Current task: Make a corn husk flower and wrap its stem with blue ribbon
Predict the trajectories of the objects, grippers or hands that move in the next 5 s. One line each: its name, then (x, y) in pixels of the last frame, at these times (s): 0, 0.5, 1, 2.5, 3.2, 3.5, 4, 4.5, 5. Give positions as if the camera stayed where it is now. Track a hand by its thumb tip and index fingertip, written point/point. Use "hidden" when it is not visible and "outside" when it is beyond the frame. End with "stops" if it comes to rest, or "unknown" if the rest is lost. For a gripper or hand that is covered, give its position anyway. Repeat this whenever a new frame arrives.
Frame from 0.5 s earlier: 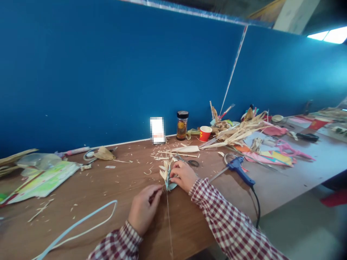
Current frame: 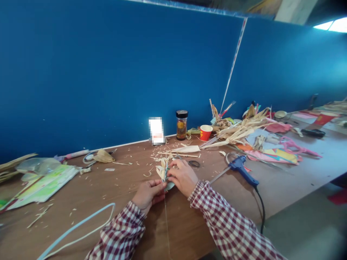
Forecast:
corn husk flower on a wire stem: (163, 171) (153, 165) (155, 168) (155, 171) (154, 170) (147, 167) (152, 169) (156, 168) (162, 160)
light blue ribbon: (170, 186) (163, 173) (166, 177) (170, 176) (154, 204) (165, 185) (170, 188) (169, 196) (171, 194)
left hand: (168, 183)/(167, 182) (157, 176)/(156, 175) (160, 178)/(160, 177) (163, 179)/(160, 183) (162, 177)/(161, 180) (155, 174)/(156, 176) (160, 179)/(160, 177) (161, 179)/(162, 181) (167, 181)/(163, 180)
right hand: (170, 178)/(169, 176) (168, 170)/(164, 181) (168, 172)/(168, 176) (166, 184)/(167, 189) (152, 227)/(163, 216) (175, 176)/(173, 177) (161, 173)/(162, 173) (161, 177)/(160, 176) (165, 167)/(165, 165)

